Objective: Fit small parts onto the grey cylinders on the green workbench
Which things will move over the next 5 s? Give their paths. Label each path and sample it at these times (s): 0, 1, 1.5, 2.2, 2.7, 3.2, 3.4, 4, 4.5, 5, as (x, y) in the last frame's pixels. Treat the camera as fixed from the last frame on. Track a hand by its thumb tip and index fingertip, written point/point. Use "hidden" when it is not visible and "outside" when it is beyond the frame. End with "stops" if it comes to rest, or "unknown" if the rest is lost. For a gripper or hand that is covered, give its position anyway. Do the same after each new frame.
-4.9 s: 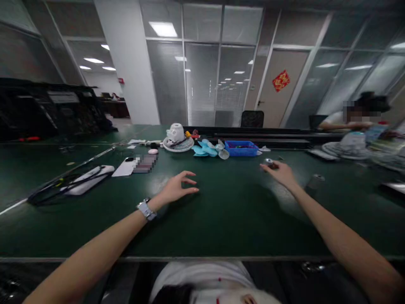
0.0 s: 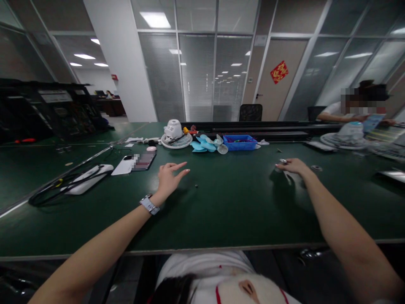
grey metal cylinder: (282, 165) (285, 172) (285, 172) (285, 172) (285, 172) (285, 172) (285, 172) (281, 166) (208, 186) (208, 187)
small dark screw-like part: (196, 186) hidden hidden hidden hidden hidden hidden hidden hidden (203, 172)
left hand: (187, 170)/(185, 163) (185, 168)/(177, 163) (186, 169)/(181, 165) (189, 171)/(184, 167) (189, 171)/(183, 167) (189, 171)/(183, 166) (189, 171)/(182, 166) (189, 172)/(184, 167) (208, 183)/(209, 179) (201, 175)/(203, 173)
right hand: (277, 163)/(280, 164) (201, 195)/(192, 186) (250, 162)/(246, 160) (293, 162)/(291, 160) (291, 163)/(287, 162) (284, 162)/(288, 158) (283, 162)/(294, 154) (271, 167)/(282, 168) (205, 194)/(205, 187) (205, 194)/(205, 186)

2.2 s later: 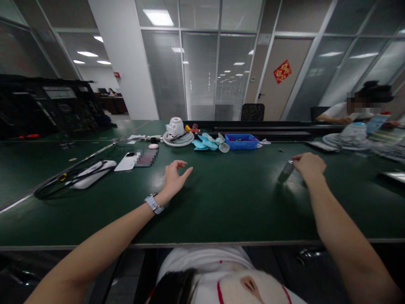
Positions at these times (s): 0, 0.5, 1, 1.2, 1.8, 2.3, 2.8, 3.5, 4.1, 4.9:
grey metal cylinder: (287, 171) (287, 171) (287, 171) (287, 171) (283, 165) (210, 182) (210, 183) (276, 158) (282, 169) (282, 169)
small dark screw-like part: hidden hidden hidden hidden hidden hidden (205, 169) (199, 185) (199, 185) hidden
left hand: (191, 168)/(186, 165) (192, 169)/(185, 164) (191, 168)/(185, 164) (191, 169)/(185, 164) (192, 170)/(186, 165) (210, 180)/(211, 177) (203, 172)/(205, 170) (196, 174)/(196, 171) (186, 168)/(191, 167) (186, 170)/(193, 170)
right hand: (295, 161)/(293, 159) (293, 162)/(289, 161) (286, 161)/(290, 157) (284, 162)/(296, 154) (273, 166)/(284, 167) (207, 191)/(207, 185) (207, 191)/(207, 184) (269, 159)/(277, 160) (241, 165)/(241, 155) (204, 191)/(203, 189)

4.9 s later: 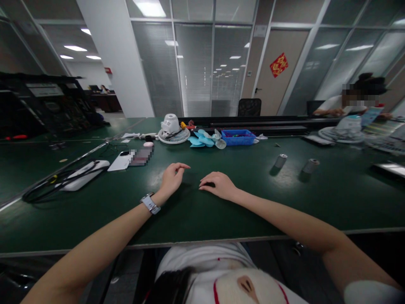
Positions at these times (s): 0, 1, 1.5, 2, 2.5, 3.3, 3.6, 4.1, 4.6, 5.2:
grey metal cylinder: (279, 163) (279, 163) (279, 163) (279, 163) (284, 161) (245, 163) (226, 164) (207, 179) (206, 180) (280, 160)
left hand: (182, 168)/(189, 168) (181, 171)/(185, 175) (179, 173)/(184, 177) (179, 173)/(184, 177) (179, 172)/(184, 175) (178, 171)/(184, 174) (190, 172)/(195, 172) (207, 173)/(208, 174) (198, 182)/(200, 180) (197, 177)/(198, 172)
right hand: (201, 189)/(200, 187) (283, 154)/(287, 154) (282, 154)/(287, 155) (278, 153)/(286, 155) (279, 160)/(291, 159) unknown

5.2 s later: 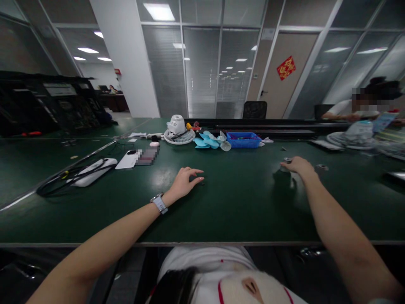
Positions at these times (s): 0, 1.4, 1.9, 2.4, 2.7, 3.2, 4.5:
left hand: (202, 178)/(203, 172) (195, 170)/(195, 166) (195, 170)/(195, 166) (195, 171)/(196, 166) (195, 171)/(196, 166) (184, 165)/(187, 159) (185, 172)/(185, 173)
right hand: (280, 162)/(288, 165) (288, 153)/(283, 148) (292, 157)/(286, 153) (291, 159)/(285, 156) (291, 160)/(285, 159) (289, 156)/(288, 155) (281, 163)/(287, 157)

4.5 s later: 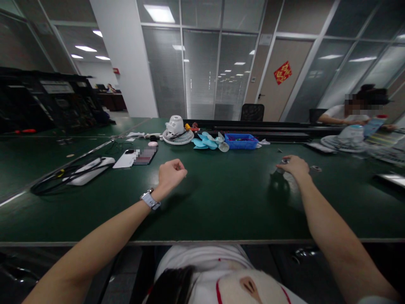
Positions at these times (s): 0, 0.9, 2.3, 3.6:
grey metal cylinder: (283, 165) (209, 181) hidden (281, 169)
left hand: (183, 172)/(183, 173) (208, 173)/(209, 173) (186, 170)/(195, 171) (179, 171)/(183, 175)
right hand: (277, 165)/(283, 159) (205, 189)/(205, 166) (263, 157)/(270, 148) (287, 158)/(282, 154)

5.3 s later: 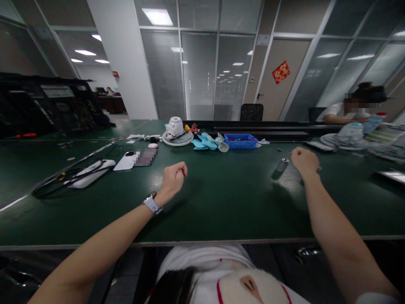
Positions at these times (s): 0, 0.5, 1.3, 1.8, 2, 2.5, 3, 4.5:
grey metal cylinder: (280, 168) (285, 164) (284, 165) (284, 165) (280, 163) (208, 182) (208, 181) (274, 156)
small dark screw-like part: hidden hidden hidden hidden hidden hidden (205, 171) (201, 182)
left hand: (181, 172)/(185, 177) (182, 172)/(186, 178) (181, 172)/(185, 177) (180, 172)/(183, 177) (182, 171)/(186, 177) (210, 179)/(211, 176) (205, 173)/(205, 170) (198, 172)/(198, 172)

